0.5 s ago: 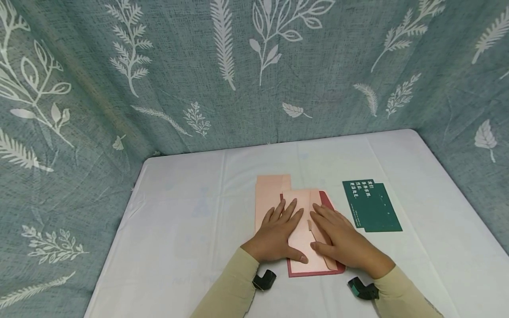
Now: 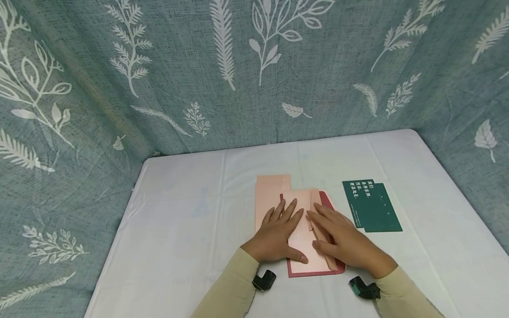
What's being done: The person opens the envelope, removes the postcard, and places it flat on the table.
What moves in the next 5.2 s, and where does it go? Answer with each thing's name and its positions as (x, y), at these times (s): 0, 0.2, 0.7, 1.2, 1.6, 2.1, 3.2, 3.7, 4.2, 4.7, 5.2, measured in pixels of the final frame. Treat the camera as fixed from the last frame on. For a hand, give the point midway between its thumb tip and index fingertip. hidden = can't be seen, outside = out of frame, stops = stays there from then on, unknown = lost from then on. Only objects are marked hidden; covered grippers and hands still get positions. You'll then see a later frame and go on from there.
right hand: (299, 225) (299, 226) (301, 224) (306, 218) (311, 215) (318, 212) stops

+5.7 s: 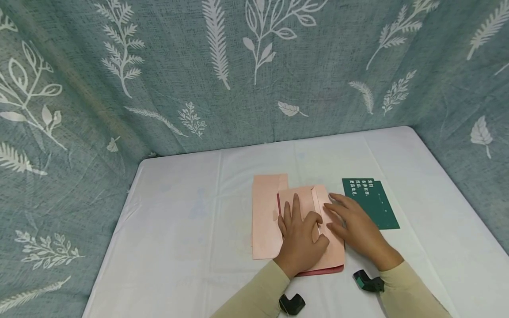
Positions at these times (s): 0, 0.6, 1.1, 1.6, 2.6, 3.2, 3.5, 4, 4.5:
right hand: (314, 213) (308, 212) (305, 216) (304, 219) (303, 220) (308, 220) (312, 219) (318, 218) (321, 217)

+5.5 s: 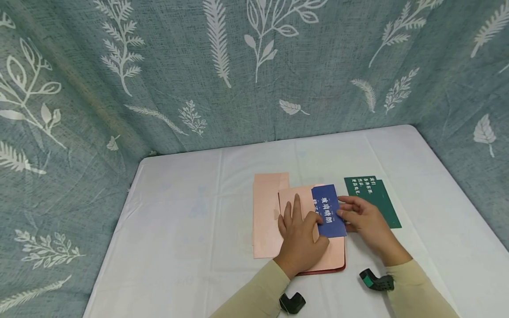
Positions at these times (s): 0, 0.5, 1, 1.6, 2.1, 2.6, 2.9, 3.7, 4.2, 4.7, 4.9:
blue postcard with white characters: (327, 211) (328, 210) (331, 209) (338, 206) (345, 201) (352, 197) (357, 196) (369, 197) stops
right hand: (326, 203) (327, 203) (332, 199) (340, 195) (347, 192) (356, 188) (363, 187) (377, 189) (372, 185) (313, 213) (313, 216)

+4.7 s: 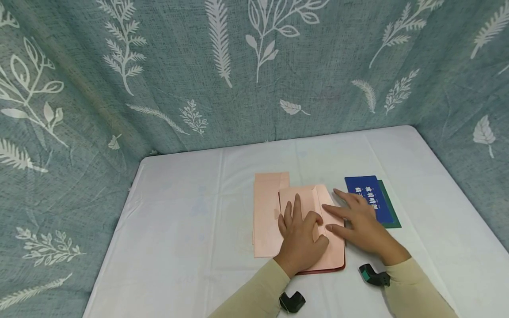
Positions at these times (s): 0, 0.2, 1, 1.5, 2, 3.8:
left hand: (308, 229) (309, 227) (271, 194) (237, 187) (238, 189) (249, 204)

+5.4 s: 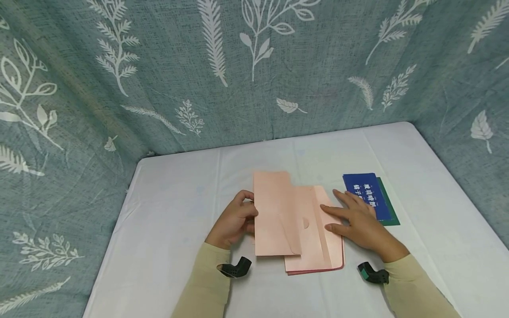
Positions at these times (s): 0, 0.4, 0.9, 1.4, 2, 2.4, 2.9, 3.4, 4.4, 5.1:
pink envelope: (277, 212) (290, 221) (300, 225) (305, 227) stops
left hand: (247, 205) (261, 212) (270, 215) (265, 209) (291, 221) (294, 230) stops

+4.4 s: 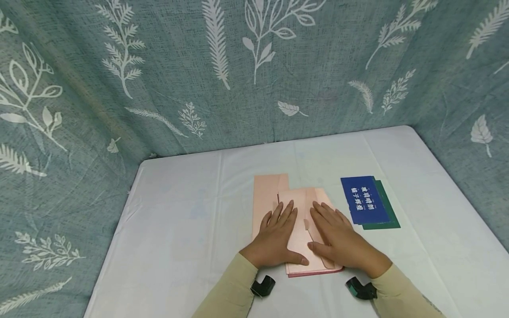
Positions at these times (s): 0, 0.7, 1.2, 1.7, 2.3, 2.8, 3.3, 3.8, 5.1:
right hand: (298, 223) (302, 216) (308, 212) (316, 209) (315, 213) stops

